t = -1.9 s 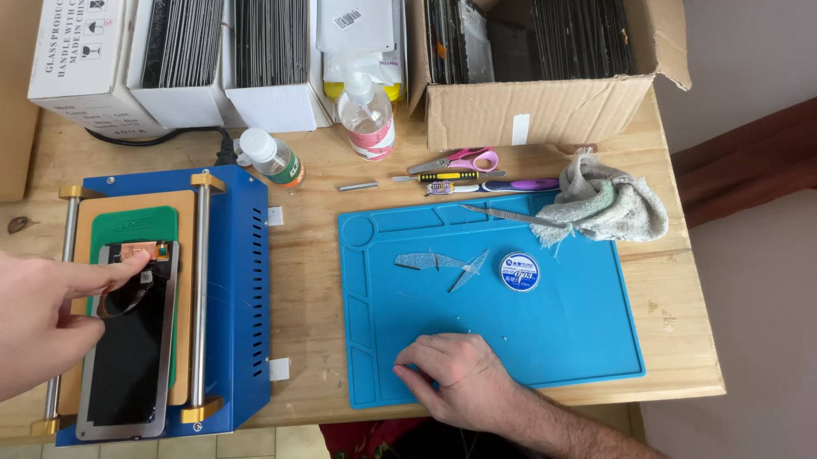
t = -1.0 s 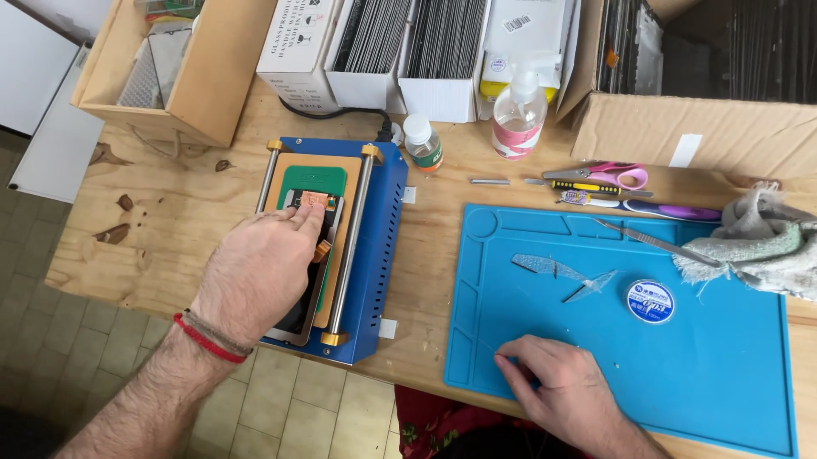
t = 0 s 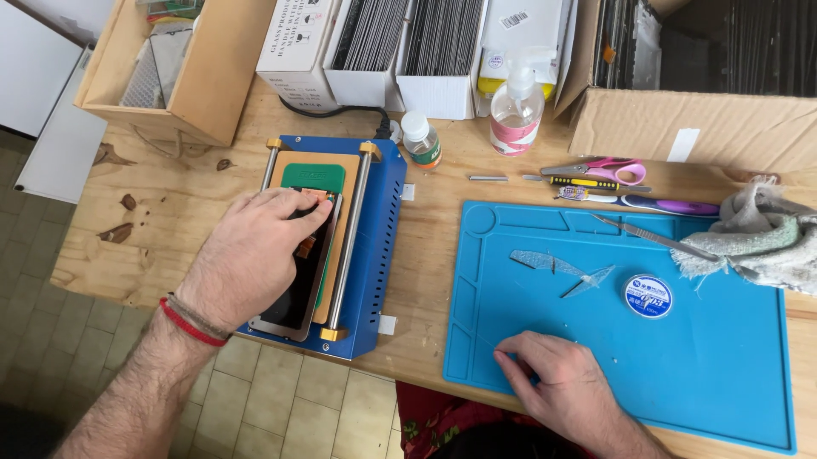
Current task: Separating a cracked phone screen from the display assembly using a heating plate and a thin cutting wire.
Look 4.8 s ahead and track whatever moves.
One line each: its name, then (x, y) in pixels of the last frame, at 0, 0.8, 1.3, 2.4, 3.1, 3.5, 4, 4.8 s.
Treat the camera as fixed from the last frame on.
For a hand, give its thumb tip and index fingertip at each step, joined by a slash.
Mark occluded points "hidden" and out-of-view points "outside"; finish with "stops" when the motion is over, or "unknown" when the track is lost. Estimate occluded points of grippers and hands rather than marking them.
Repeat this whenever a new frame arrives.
left hand: (279, 245)/(327, 207) (272, 226)/(325, 204) (277, 226)/(325, 206) (274, 228)/(327, 207) (275, 225)/(326, 208) (277, 225)/(327, 208) (280, 250)/(328, 202) (281, 246)/(329, 204)

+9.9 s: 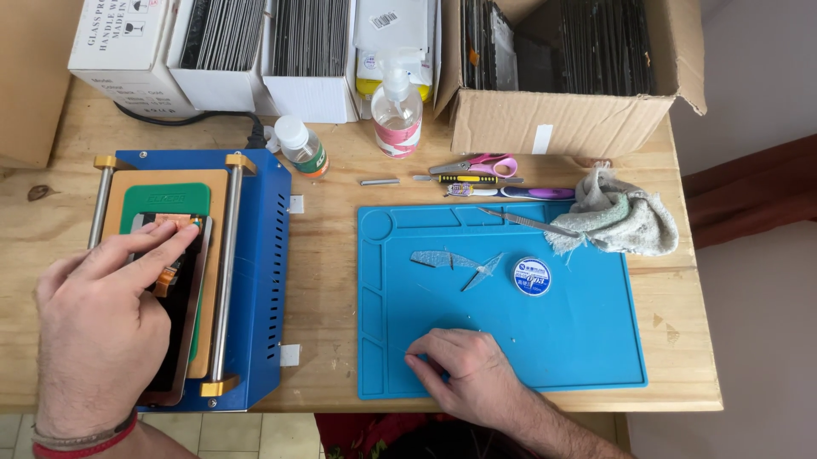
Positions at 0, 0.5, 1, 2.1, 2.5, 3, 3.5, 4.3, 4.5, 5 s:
left hand: (131, 292)/(190, 228) (130, 293)/(189, 228) (129, 291)/(187, 227) (133, 298)/(191, 231) (136, 286)/(188, 230) (139, 276)/(186, 229) (143, 281)/(196, 226) (153, 263)/(195, 224) (125, 282)/(194, 223) (125, 279)/(195, 222)

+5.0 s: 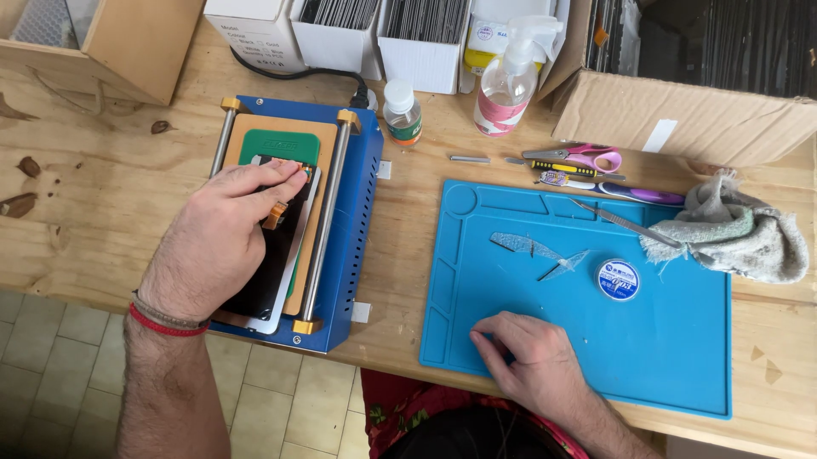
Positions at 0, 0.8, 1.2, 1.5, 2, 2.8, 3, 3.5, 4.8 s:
left hand: (238, 215)/(304, 173) (239, 216)/(303, 172) (237, 216)/(304, 171) (244, 214)/(304, 170) (242, 216)/(304, 169) (248, 199)/(300, 172) (243, 205)/(302, 176) (292, 236)/(308, 175) (324, 281)/(307, 172)

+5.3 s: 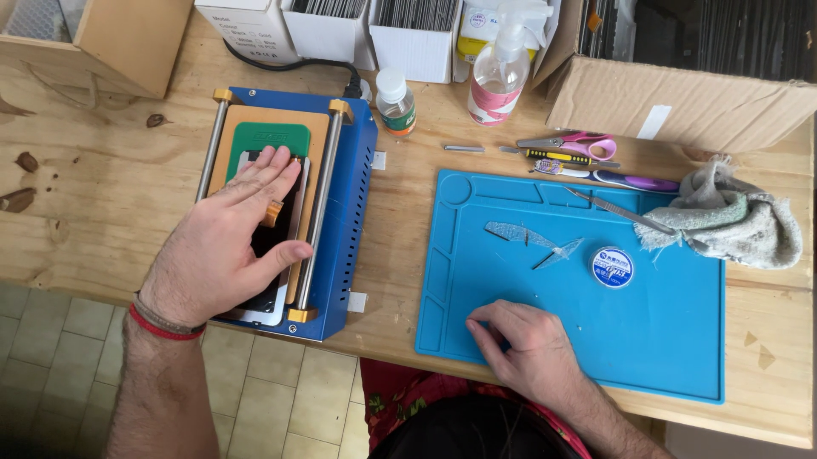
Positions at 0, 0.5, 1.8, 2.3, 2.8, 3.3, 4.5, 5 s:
cracked phone display assembly: (262, 238) (260, 240) (312, 307) (495, 248) (455, 145) (432, 142) (468, 163) (484, 157)
left hand: (313, 247)/(301, 161) (266, 182)/(254, 196) unknown
right hand: (468, 324)/(470, 323) (472, 329)/(473, 329) (435, 265)/(427, 261) (554, 339)/(546, 320) (679, 360)/(671, 349) outside outside unknown

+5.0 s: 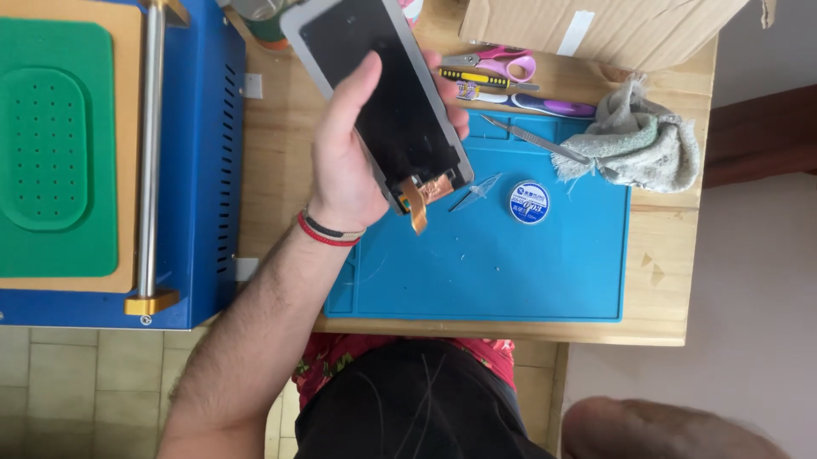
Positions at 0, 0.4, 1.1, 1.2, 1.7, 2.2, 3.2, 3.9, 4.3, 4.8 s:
cracked phone display assembly: (379, 96) (397, 114) (343, 206) (343, 265) (419, 262) (442, 162) (363, 120) (348, 148) (348, 151) (360, 155)
thin cutting wire: hidden hidden hidden hidden hidden hidden (456, 296) (460, 311) (461, 314) (474, 318)
left hand: (373, 61)/(443, 66) (428, 125)/(460, 104) (263, 103)/(372, 183) (276, 158)/(366, 218) (456, 269)/(499, 234) (384, 230)/(447, 213) (274, 120)/(415, 85) (336, 108)/(412, 109) (338, 111)/(409, 109) (349, 113)/(413, 117)

